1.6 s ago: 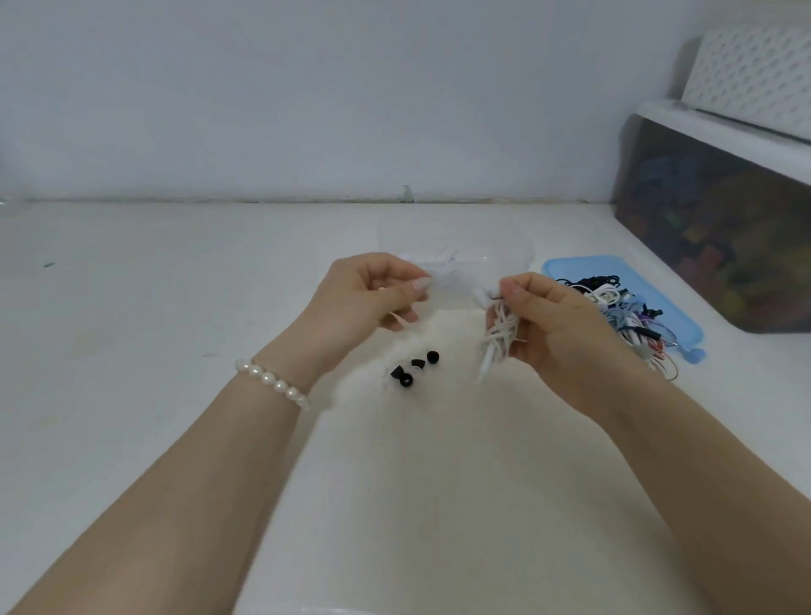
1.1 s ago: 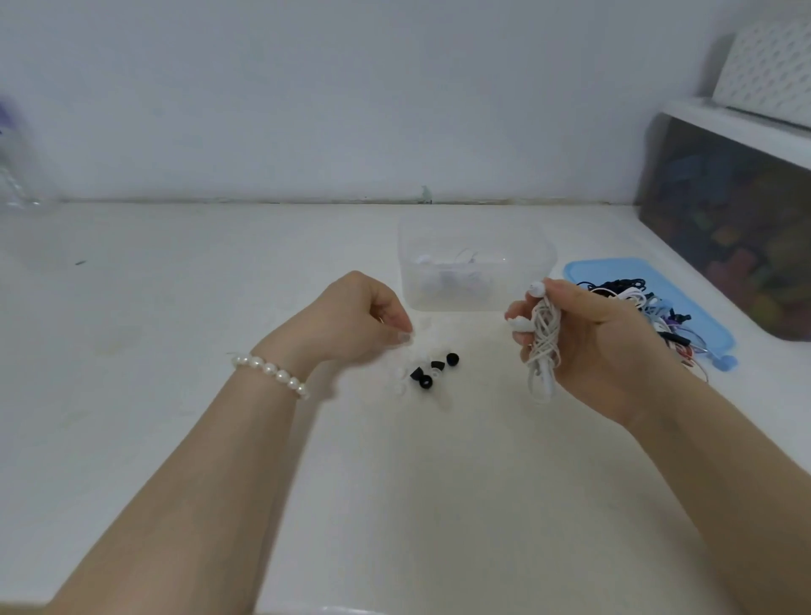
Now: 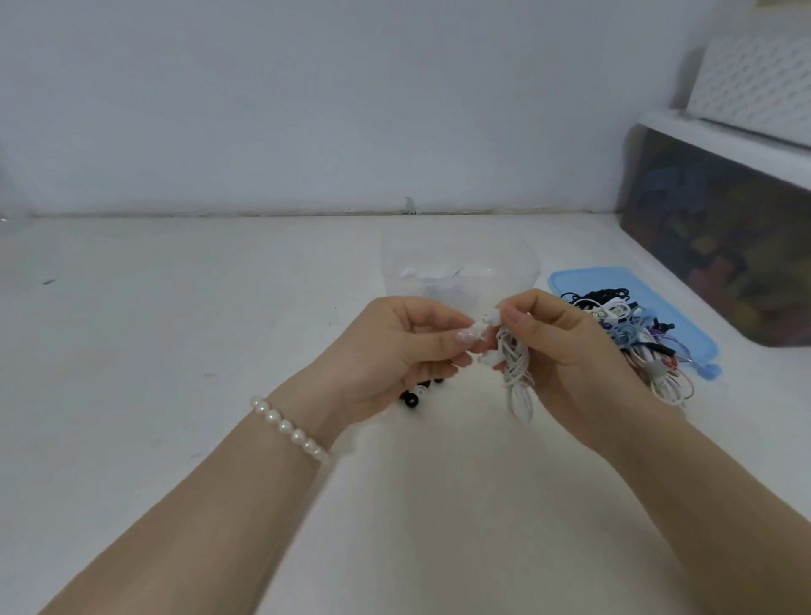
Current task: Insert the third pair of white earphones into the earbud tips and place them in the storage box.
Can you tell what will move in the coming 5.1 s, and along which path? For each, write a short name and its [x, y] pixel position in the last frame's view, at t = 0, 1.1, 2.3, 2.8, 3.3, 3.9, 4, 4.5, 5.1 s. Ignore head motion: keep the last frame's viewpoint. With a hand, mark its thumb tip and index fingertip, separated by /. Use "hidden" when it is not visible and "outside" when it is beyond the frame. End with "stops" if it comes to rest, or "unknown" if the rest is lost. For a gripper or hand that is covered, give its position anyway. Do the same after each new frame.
white earphones: [513, 359] [513, 365] [518, 364] [516, 368] [505, 360] [516, 359] [537, 366] [517, 377] [501, 363]
translucent white ear tip: [476, 330] [477, 329] [480, 324] [484, 322] [485, 325] [491, 322] [491, 320] [484, 321] hidden
left hand: [474, 341]/[480, 337] [474, 326]/[487, 342] [475, 328]/[495, 337] [481, 329]/[488, 332] [477, 333]/[500, 328] [482, 329]/[508, 325] [480, 325]/[504, 325] [484, 334]/[490, 333] [487, 339]/[485, 330]
right hand: [504, 318]/[496, 325] [489, 321]/[487, 327] [496, 315]/[498, 323] [502, 317]/[497, 328] [493, 319]/[493, 327] [500, 315]/[505, 329] [504, 309]/[509, 325] [492, 315]/[491, 337] [494, 336]/[489, 311]

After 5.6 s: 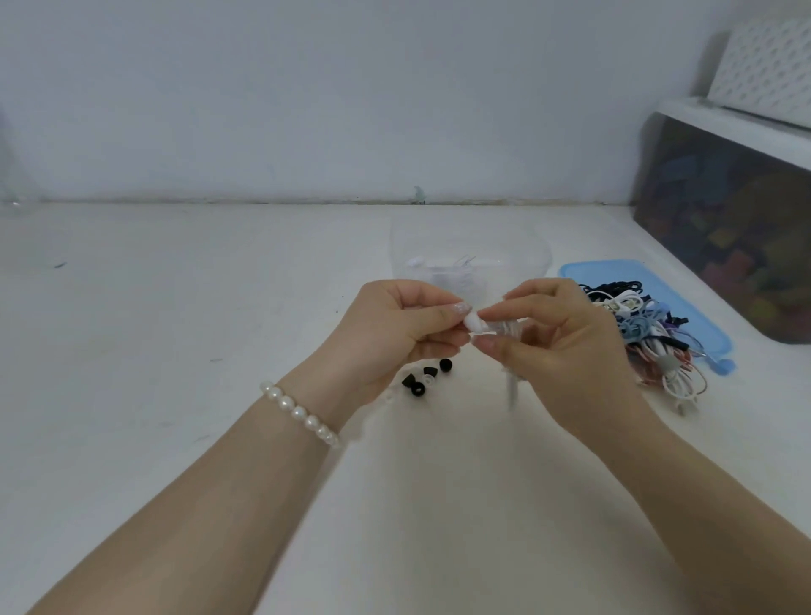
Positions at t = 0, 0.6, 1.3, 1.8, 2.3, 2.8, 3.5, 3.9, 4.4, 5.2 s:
white earphones: [504, 335] [502, 350] [538, 362] [534, 363] [534, 365] [532, 367] [520, 334] [537, 363] [539, 372] [550, 361]
translucent white ear tip: hidden hidden [396, 376] [481, 339] [486, 328] [489, 315] [493, 308] [492, 306] [493, 317] [503, 303]
left hand: [467, 311]/[472, 316] [462, 317]/[464, 317] [395, 387]/[394, 377] [473, 354]/[479, 336] [486, 345]/[496, 317] [480, 325]/[485, 308] [483, 316]/[498, 303] [484, 313]/[490, 305] [488, 324]/[494, 324] [433, 331]/[436, 329]
right hand: [470, 336]/[477, 315] [468, 321]/[469, 329] [514, 298]/[511, 328] [506, 305]/[505, 336] [498, 311]/[499, 341] [501, 299]/[503, 331] [506, 300]/[515, 324] [506, 296]/[498, 334] [499, 307]/[489, 347] [511, 338]/[489, 325]

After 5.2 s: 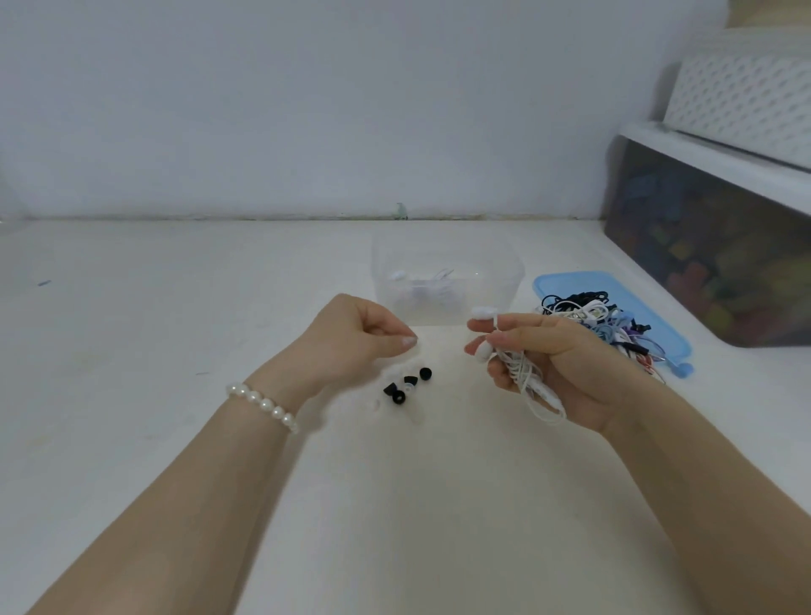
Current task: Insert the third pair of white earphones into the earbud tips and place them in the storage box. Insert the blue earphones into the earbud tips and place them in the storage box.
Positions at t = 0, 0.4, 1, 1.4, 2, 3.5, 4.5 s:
white earphones: [520, 366] [510, 340] [478, 237] [447, 281] stops
blue earphones: [608, 331] [608, 331] [608, 331] [608, 331] [584, 316] [506, 401] [500, 356]
left hand: [413, 340]/[416, 339] [425, 378]/[432, 347] [440, 346]/[439, 335] [440, 353]/[439, 345] [426, 341]/[429, 336] [492, 350]/[482, 381] [414, 344]/[419, 344]
right hand: [485, 346]/[465, 334] [511, 359]/[478, 302] [470, 230]/[470, 216] [512, 228]/[505, 225] [597, 326]/[587, 314] [472, 383]/[456, 353] [483, 362]/[489, 354]

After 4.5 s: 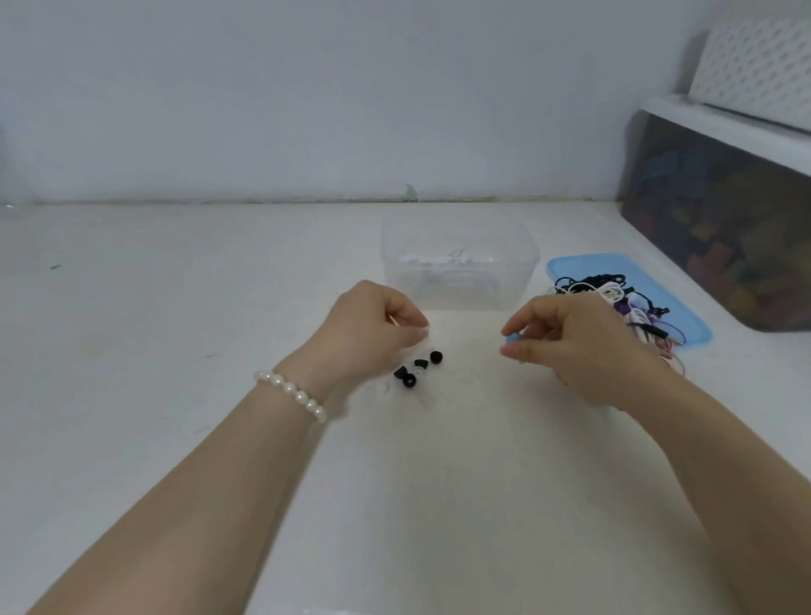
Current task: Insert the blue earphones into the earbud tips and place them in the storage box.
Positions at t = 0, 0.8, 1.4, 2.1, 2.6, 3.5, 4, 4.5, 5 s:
blue earphones: [514, 339] [502, 360] [506, 320] [537, 380] [541, 384] [530, 371] [525, 375] [521, 373] [512, 369]
clear ear tip: hidden hidden [449, 305] [439, 304] [431, 304] [485, 312] stops
left hand: [425, 327]/[429, 328] [430, 344]/[434, 346] [445, 311]/[460, 299] [425, 328]/[438, 328] [431, 305]/[431, 302] [477, 320]/[489, 311] [480, 322]/[485, 315] stops
right hand: [495, 347]/[501, 338] [489, 365]/[485, 355] [499, 326]/[497, 314] [490, 330]/[488, 317] [496, 332]/[492, 321] [495, 305]/[489, 293] [490, 311]/[487, 296] [487, 311]/[486, 291] [492, 305]/[482, 292]

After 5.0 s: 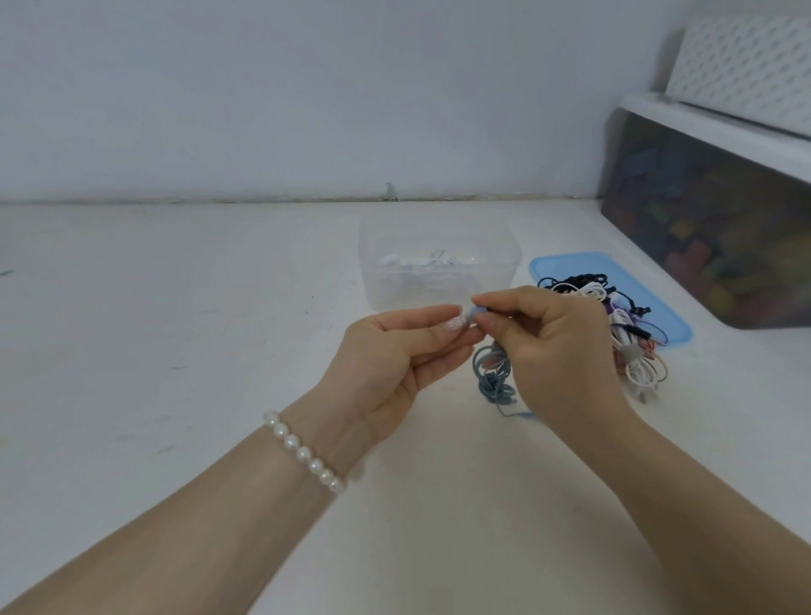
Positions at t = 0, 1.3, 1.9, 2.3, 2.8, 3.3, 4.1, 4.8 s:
blue earphones: [494, 377] [509, 379] [512, 376] [496, 379] [500, 372] [496, 379] [493, 382] [550, 279]
clear ear tip: [465, 316] [480, 316] [467, 312] [470, 316] [467, 304] [471, 316] [468, 315] [583, 231]
left hand: [464, 330]/[467, 317] [467, 335]/[484, 310] [466, 320]/[470, 318] [471, 324]/[468, 321] [466, 309]/[466, 290] [471, 325]/[479, 307] [468, 326]/[464, 323] [504, 370]/[510, 346]
right hand: [473, 309]/[463, 296] [482, 309]/[476, 300] [488, 315]/[467, 309] [480, 314]/[467, 314] [494, 308]/[476, 311] [483, 312]/[471, 324] [486, 316]/[462, 319] [593, 229]/[578, 225]

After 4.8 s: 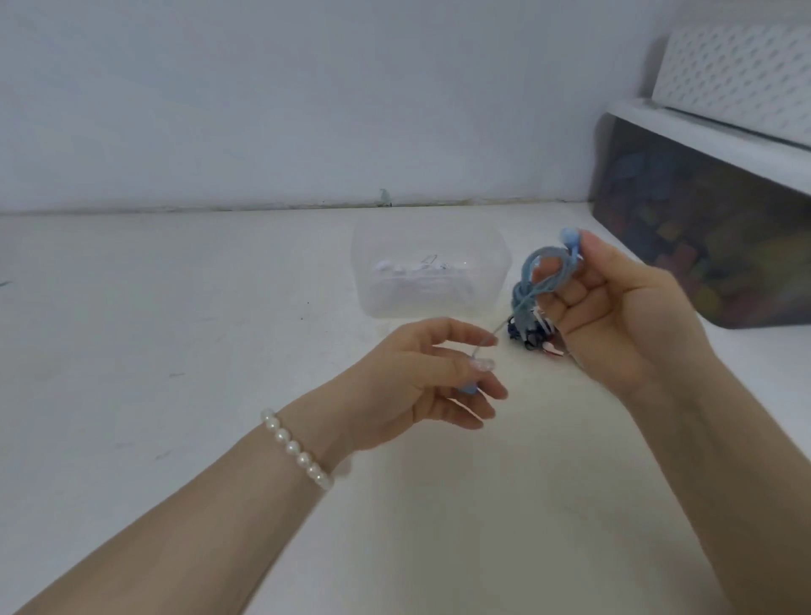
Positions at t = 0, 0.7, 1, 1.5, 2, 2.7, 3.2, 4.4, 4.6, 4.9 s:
blue earphones: [536, 283] [477, 374] [461, 388] [471, 370] [476, 369] [482, 374] [474, 374] [473, 373] [471, 373] [464, 373]
clear ear tip: hidden hidden hidden [408, 404] [428, 380] [450, 326] [450, 329] [452, 328] [452, 330] [450, 322]
left hand: [493, 372]/[499, 348] [417, 327]/[417, 318] [454, 334]/[435, 340] [408, 417]/[425, 391] [429, 383]/[432, 372] [443, 338]/[446, 322] [447, 343]/[450, 321] [445, 342]/[450, 328] [446, 345]/[451, 331] [448, 335]/[455, 316]
right hand: [576, 234]/[562, 230] [474, 337]/[477, 365] [423, 343]/[420, 317] [470, 317]/[470, 306] [476, 311]/[475, 299] [469, 325]/[467, 304] [460, 328]/[463, 310] [458, 326]/[471, 322] [462, 326]/[466, 326] [479, 322]/[464, 327]

